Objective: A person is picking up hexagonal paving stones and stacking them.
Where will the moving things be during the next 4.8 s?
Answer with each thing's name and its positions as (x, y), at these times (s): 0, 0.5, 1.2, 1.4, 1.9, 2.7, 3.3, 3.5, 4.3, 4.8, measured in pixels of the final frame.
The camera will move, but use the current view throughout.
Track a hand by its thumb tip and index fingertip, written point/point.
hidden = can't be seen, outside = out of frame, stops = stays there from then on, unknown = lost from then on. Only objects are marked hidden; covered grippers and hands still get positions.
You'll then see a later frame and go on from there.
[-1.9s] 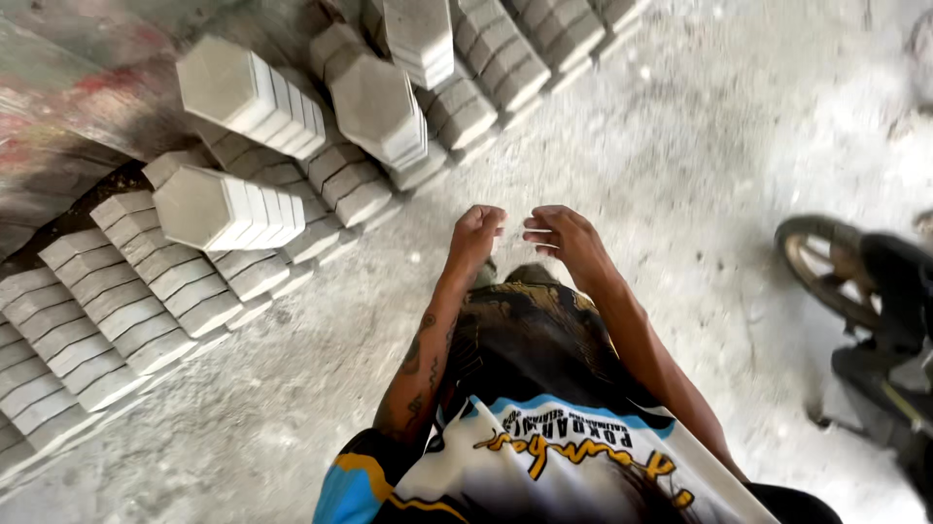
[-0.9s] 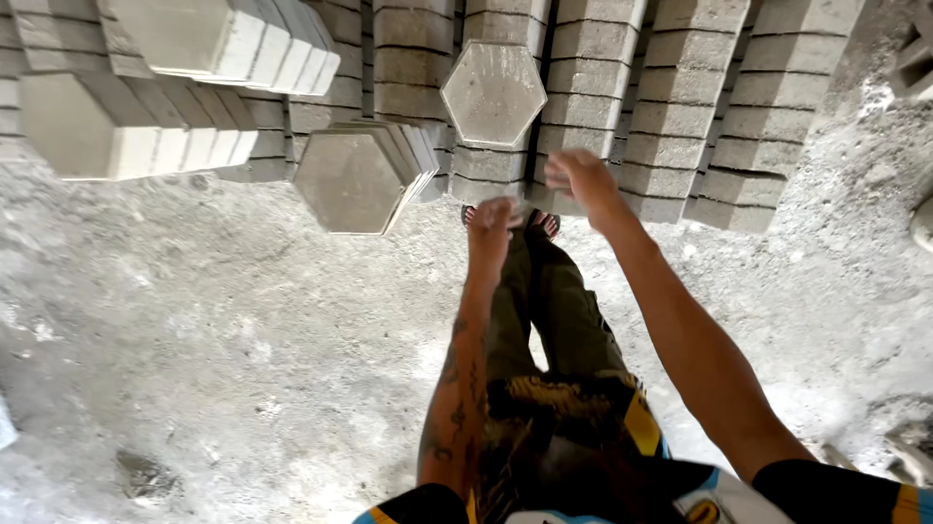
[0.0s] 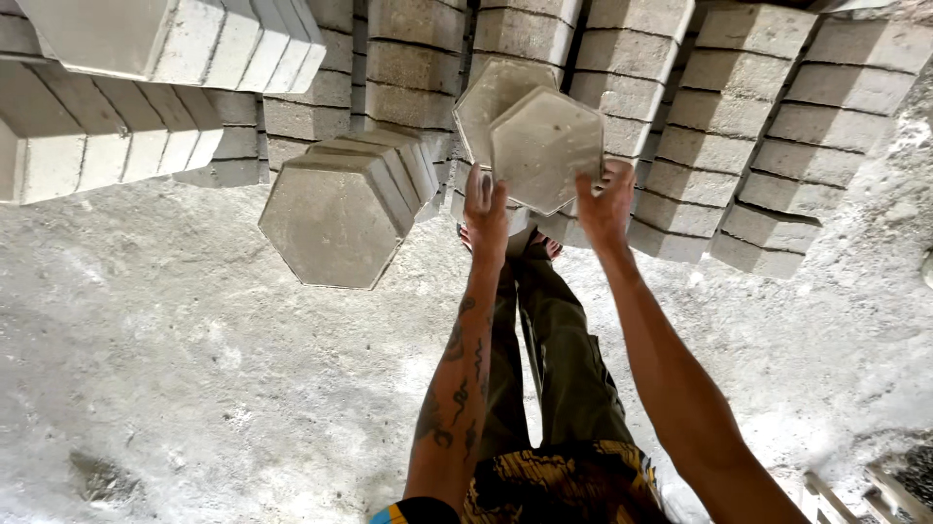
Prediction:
small stack of gray hexagonal paving stones: (547, 148) (515, 169) (507, 188) (518, 258) (481, 515) outside outside outside outside outside
left hand: (504, 180)/(474, 164) (481, 176)/(462, 182) (484, 197)/(475, 197) (472, 254)/(445, 228) (410, 455)/(433, 408) outside outside outside outside outside
right hand: (577, 172)/(604, 164) (544, 173)/(548, 193) (548, 153)/(535, 161) (602, 232)/(568, 218) (504, 508)/(533, 425) outside outside outside outside outside

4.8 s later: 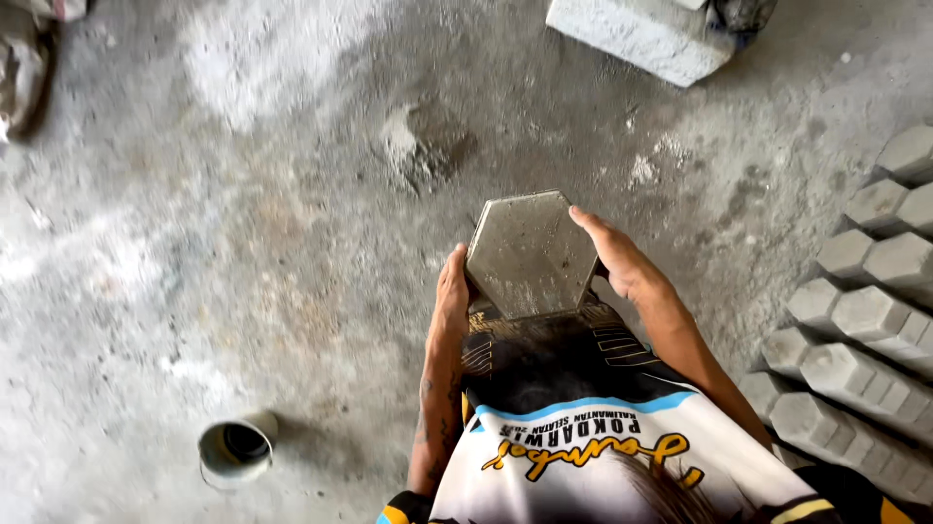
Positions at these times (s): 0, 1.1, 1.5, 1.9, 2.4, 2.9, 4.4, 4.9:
small stack of gray hexagonal paving stones: (532, 256) outside outside outside outside outside outside outside
left hand: (462, 243)/(476, 255) outside outside outside outside outside outside outside
right hand: (569, 201)/(583, 207) outside outside outside outside outside outside outside

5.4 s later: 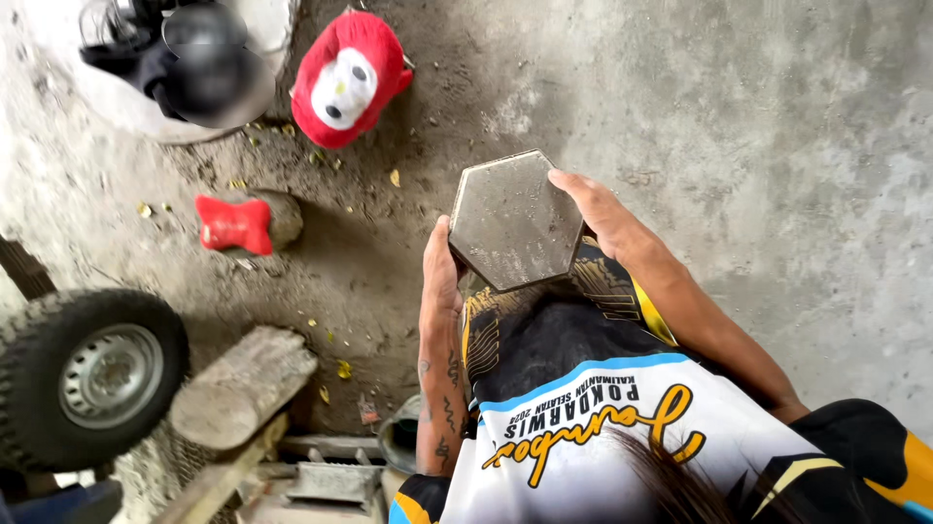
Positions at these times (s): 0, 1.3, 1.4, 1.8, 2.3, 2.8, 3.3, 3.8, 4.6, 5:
small stack of gray hexagonal paving stones: (515, 221) outside outside outside outside outside outside outside outside outside
left hand: (448, 212)/(463, 225) outside outside outside outside outside outside outside outside outside
right hand: (550, 173)/(546, 174) outside outside outside outside outside outside outside outside outside

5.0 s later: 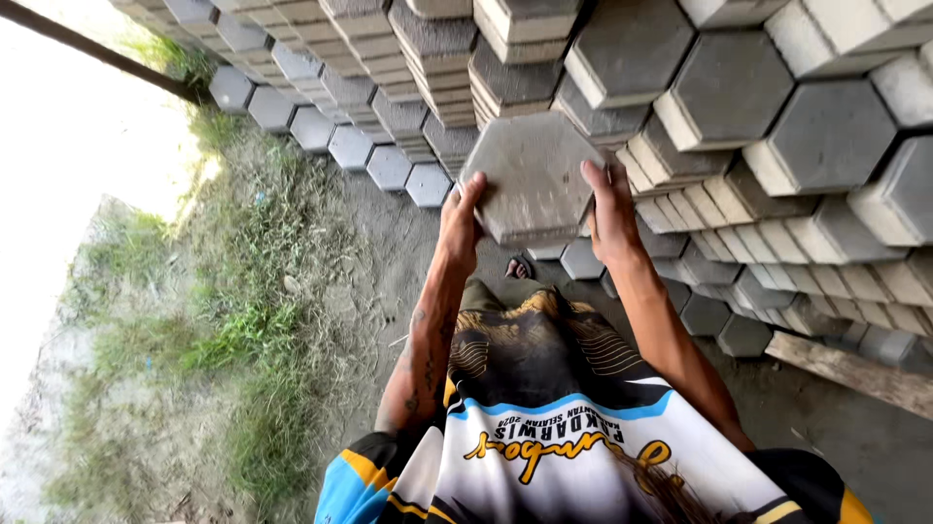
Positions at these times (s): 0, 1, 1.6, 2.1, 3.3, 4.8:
small stack of gray hexagonal paving stones: (534, 178) outside outside outside outside outside
left hand: (486, 169)/(484, 185) outside outside outside outside/(453, 2) outside
right hand: (585, 159)/(603, 148) outside outside outside outside outside

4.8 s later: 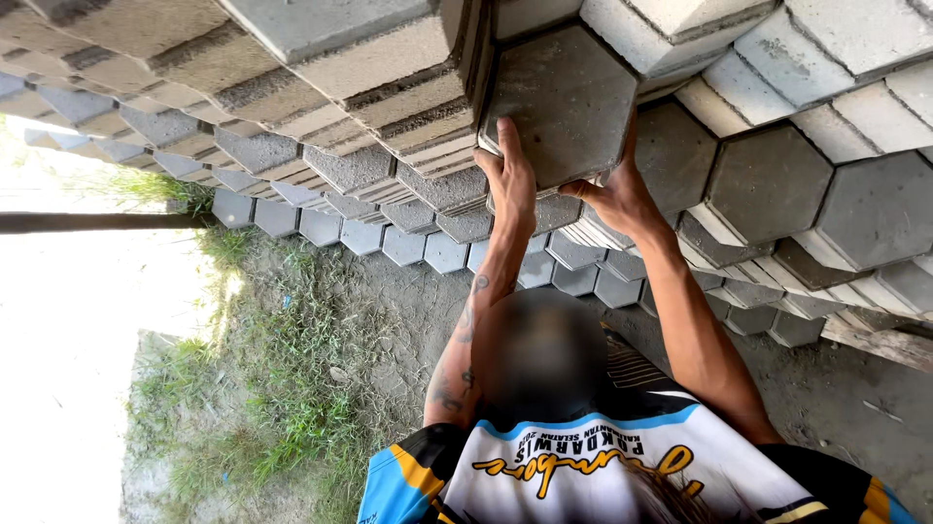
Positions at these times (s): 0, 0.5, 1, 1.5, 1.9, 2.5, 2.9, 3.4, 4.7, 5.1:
small stack of gray hexagonal paving stones: (560, 106) (557, 103) (552, 141) (552, 141) (552, 141) (552, 141) (552, 141) hidden hidden hidden
left hand: (508, 120)/(478, 153) (518, 136)/(472, 147) (545, 271)/(522, 259) (596, 424)/(585, 377) (470, 454)/(452, 421) outside/(502, 475) (686, 518)/(677, 476) outside outside outside
right hand: (543, 191)/(626, 104) (562, 194)/(623, 120) (560, 271)/(569, 245) (550, 364)/(524, 372) (491, 424)/(471, 421) (539, 482)/(503, 464) outside outside outside outside

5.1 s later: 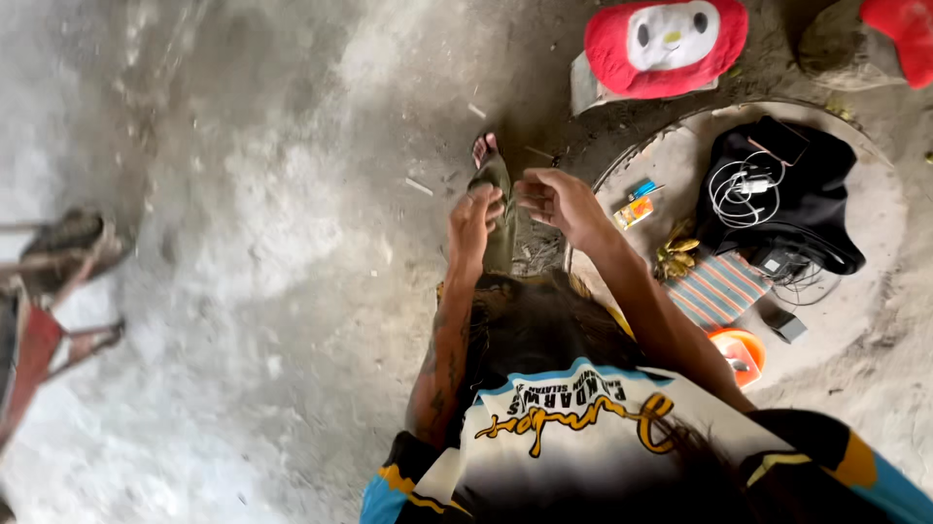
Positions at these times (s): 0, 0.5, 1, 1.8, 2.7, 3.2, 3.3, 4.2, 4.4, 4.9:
left hand: (484, 193)/(493, 188) outside outside outside unknown
right hand: (540, 174)/(523, 175) outside outside unknown

